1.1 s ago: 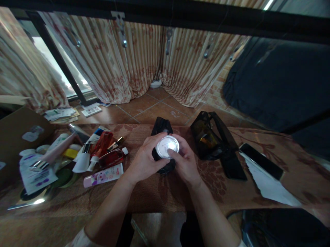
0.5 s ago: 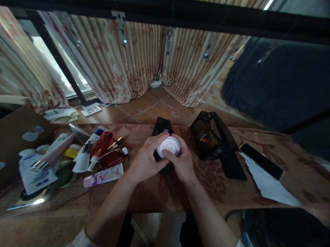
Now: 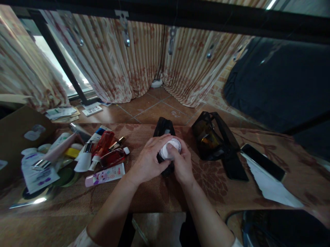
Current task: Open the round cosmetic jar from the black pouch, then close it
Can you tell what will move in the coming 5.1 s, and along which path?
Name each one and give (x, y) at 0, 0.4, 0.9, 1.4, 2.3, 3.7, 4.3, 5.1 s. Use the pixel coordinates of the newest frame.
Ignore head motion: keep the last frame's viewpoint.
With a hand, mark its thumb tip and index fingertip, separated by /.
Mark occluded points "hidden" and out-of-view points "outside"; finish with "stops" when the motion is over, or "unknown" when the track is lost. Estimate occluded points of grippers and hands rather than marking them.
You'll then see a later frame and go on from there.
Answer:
right hand: (169, 145)/(170, 139) (173, 145)/(171, 139) (172, 146)/(171, 139) (171, 148)/(172, 138) (164, 150)/(171, 137) (167, 147)/(170, 137) (176, 143)/(171, 138) (171, 145)/(171, 139)

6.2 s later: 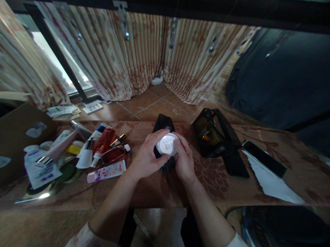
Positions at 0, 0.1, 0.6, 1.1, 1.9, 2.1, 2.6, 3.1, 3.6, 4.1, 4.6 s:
round cosmetic jar with pale pink lid: (167, 144) (167, 144) (166, 145) (166, 145) (164, 146) (164, 146) (160, 146) (160, 146) (169, 142) (157, 135) (155, 134)
left hand: (167, 154)/(171, 132) (167, 152)/(170, 132) (167, 149)/(170, 134) (166, 145)/(169, 135) (164, 143)/(166, 136) (164, 143)/(166, 136) (164, 143)/(162, 135) (162, 145)/(163, 136) (168, 154)/(168, 131) (166, 144)/(156, 124) (160, 137)/(156, 126)
right hand: (176, 141)/(172, 136) (176, 141)/(172, 136) (174, 142)/(172, 135) (169, 144)/(170, 134) (168, 144)/(168, 136) (166, 145)/(168, 136) (156, 154)/(164, 136) (157, 152)/(164, 136) (170, 146)/(175, 133) (172, 142)/(171, 132) (163, 151)/(163, 144)

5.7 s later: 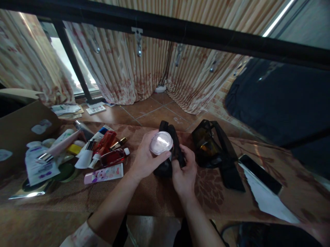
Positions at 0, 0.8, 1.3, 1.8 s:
round cosmetic jar with pale pink lid: (161, 143) (164, 147) (168, 145) hidden
left hand: (169, 152)/(160, 132) (168, 158)/(167, 137) (156, 140)/(157, 135) (159, 155)/(161, 147)
right hand: (176, 158)/(180, 147) (175, 158)/(177, 147) (176, 156)/(179, 147) (192, 151)/(181, 147)

